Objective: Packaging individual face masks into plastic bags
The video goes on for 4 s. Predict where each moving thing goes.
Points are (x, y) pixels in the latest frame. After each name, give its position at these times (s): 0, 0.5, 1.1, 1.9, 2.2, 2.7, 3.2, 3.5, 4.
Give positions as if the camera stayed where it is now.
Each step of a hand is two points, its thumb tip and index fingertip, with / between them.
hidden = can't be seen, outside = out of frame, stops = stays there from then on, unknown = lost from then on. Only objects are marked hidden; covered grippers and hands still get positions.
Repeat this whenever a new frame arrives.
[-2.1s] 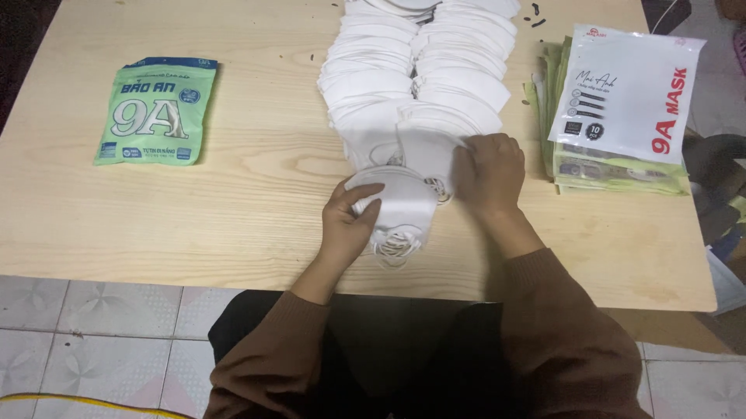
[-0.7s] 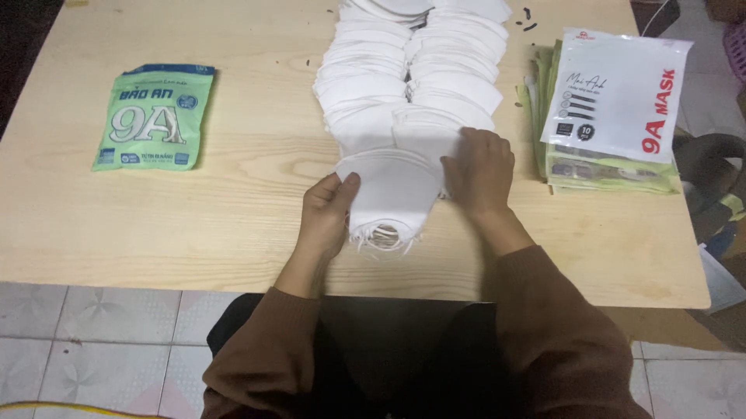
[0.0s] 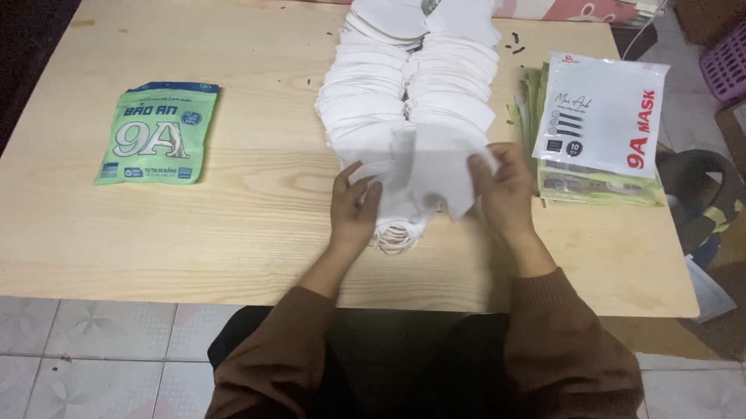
stack of white face masks: (390, 200) (394, 212) (343, 188) (323, 180) (357, 196) (371, 206) (371, 212) (380, 214) (385, 214)
white folded face mask: (445, 170) (405, 206) hidden hidden hidden hidden hidden hidden hidden
small bunch of white masks: hidden hidden (403, 204) (400, 197) (423, 174) hidden hidden hidden hidden
white folded face mask: hidden hidden hidden hidden hidden (423, 176) (403, 212) (391, 214) hidden
left hand: (377, 188)/(377, 179) (362, 189)/(382, 193) (298, 170)/(305, 158) (276, 163)/(285, 154) (319, 176)/(330, 169) (338, 188)/(346, 183) (356, 189)/(365, 183) (353, 188)/(366, 181) (364, 193)/(367, 179)
right hand: (475, 157)/(482, 152) (421, 189)/(422, 184) (425, 180)/(432, 170) (403, 196)/(417, 171) (440, 174)/(455, 143) (441, 169)/(443, 161) (413, 191)/(419, 179) (404, 201)/(408, 192) (422, 177)/(429, 161)

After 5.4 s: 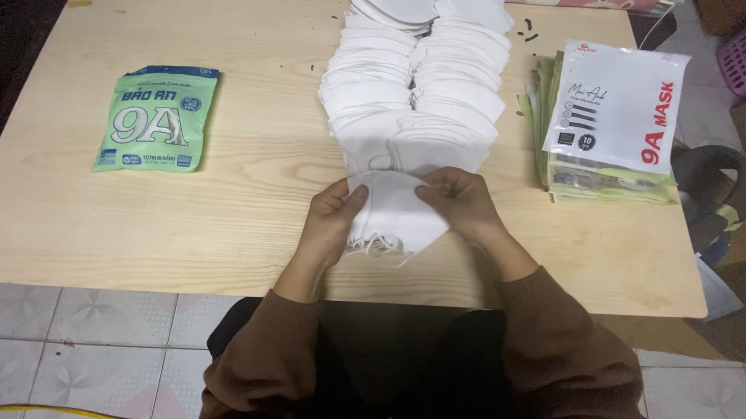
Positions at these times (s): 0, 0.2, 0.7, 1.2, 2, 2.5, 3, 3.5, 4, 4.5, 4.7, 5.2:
white folded face mask: hidden hidden (425, 160) (428, 172) (395, 208) hidden hidden hidden hidden hidden hidden hidden
white folded face mask: hidden hidden hidden hidden hidden (423, 157) (434, 166) (415, 204) hidden hidden hidden hidden
white folded face mask: hidden hidden hidden hidden hidden hidden hidden hidden hidden (423, 155) (428, 166) (449, 162)
left hand: (366, 185)/(372, 175) (369, 191)/(374, 177) (373, 192)/(375, 176) (364, 188)/(366, 175) (362, 184)/(366, 175) (363, 187)/(364, 175) (361, 184)/(362, 173) (361, 186)/(362, 175) (367, 190)/(365, 177) (365, 192)/(362, 177) (365, 190)/(362, 177) (358, 186)/(356, 173)
right hand: (415, 191)/(417, 182) (413, 192)/(414, 186) (444, 174)/(454, 149) (450, 164)/(455, 162) (413, 189)/(417, 183) (448, 171)/(459, 149) (467, 155)/(471, 147) (429, 182)/(428, 175) (425, 178)/(425, 171) (447, 176)/(455, 157) (447, 171)/(451, 156) (480, 157)/(489, 141)

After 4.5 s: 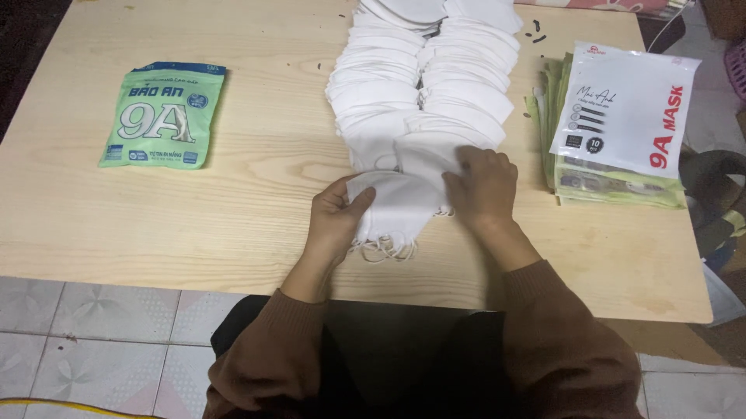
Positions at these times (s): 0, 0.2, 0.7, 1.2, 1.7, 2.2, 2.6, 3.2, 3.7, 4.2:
stack of white face masks: (394, 207) (393, 207) (382, 204) (379, 204) (387, 203) (380, 204) (393, 205) (393, 209) (380, 209) (393, 212)
white folded face mask: (429, 155) (435, 166) (456, 163) (410, 193) (404, 193) (433, 174) (399, 203) hidden hidden hidden
white folded face mask: hidden hidden hidden hidden hidden hidden hidden (433, 159) (426, 192) (403, 209)
left hand: (371, 191)/(368, 177) (372, 189)/(369, 176) (364, 185)/(362, 172) (360, 180)/(363, 172) (370, 182)/(373, 177) (364, 183)/(365, 173) (365, 176)/(372, 172) (374, 190)/(372, 176) (370, 187)/(370, 176) (376, 191)/(375, 176)
right hand: (453, 177)/(462, 158) (453, 172)/(458, 157) (488, 158)/(497, 142) (426, 183)/(426, 172) (424, 185)/(424, 179) (467, 166)/(460, 159) (424, 185)/(418, 182) (450, 173)/(461, 160) (439, 188)/(449, 173) (426, 179)/(430, 173)

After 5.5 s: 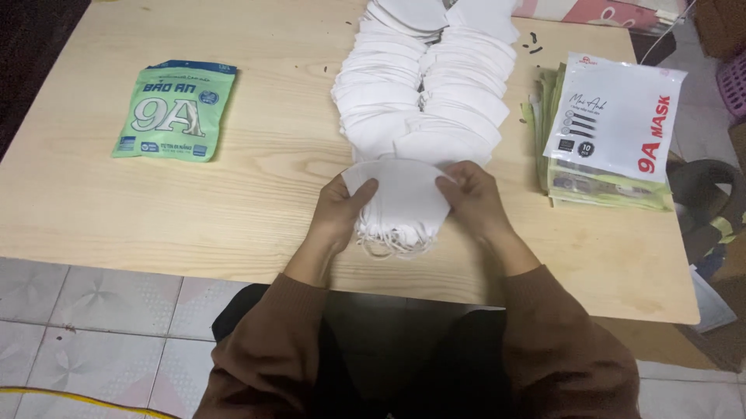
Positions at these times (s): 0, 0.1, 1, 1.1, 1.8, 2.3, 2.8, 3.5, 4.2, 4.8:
stack of white face masks: (397, 201) (396, 204) (407, 203) (404, 207) (403, 206) (409, 217) (408, 223) (379, 220) (377, 224) (379, 227)
left hand: (378, 183)/(376, 172) (381, 185)/(378, 174) (359, 177)/(377, 172) (360, 182)/(377, 176) (363, 180)/(376, 177) (398, 204)/(403, 200) (408, 220)/(408, 202) (341, 174)/(367, 187) (347, 169)/(377, 181) (356, 167)/(387, 175)
right hand: (438, 178)/(441, 171) (429, 184)/(432, 179) (391, 240)/(421, 184) (393, 233)/(417, 185) (401, 236)/(405, 212) (428, 214)/(423, 193) (414, 223)/(417, 190) (381, 232)/(391, 214) (401, 226)/(401, 206) (407, 213)/(399, 205)

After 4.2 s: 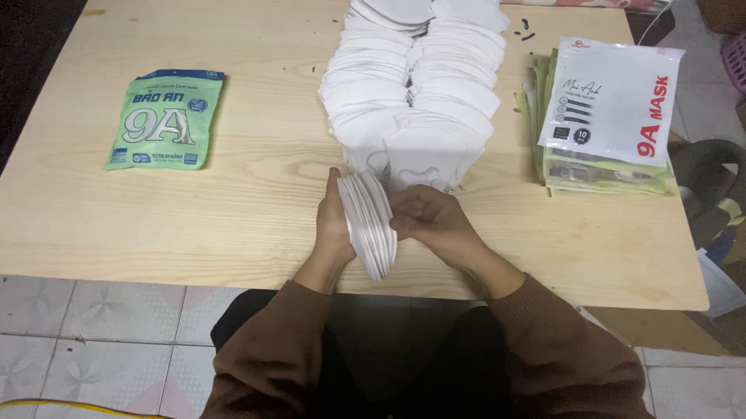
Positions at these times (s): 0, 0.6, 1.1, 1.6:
right hand: (390, 225)/(390, 204) (396, 211)/(389, 203) (392, 215)/(387, 199) (379, 235)/(377, 210)

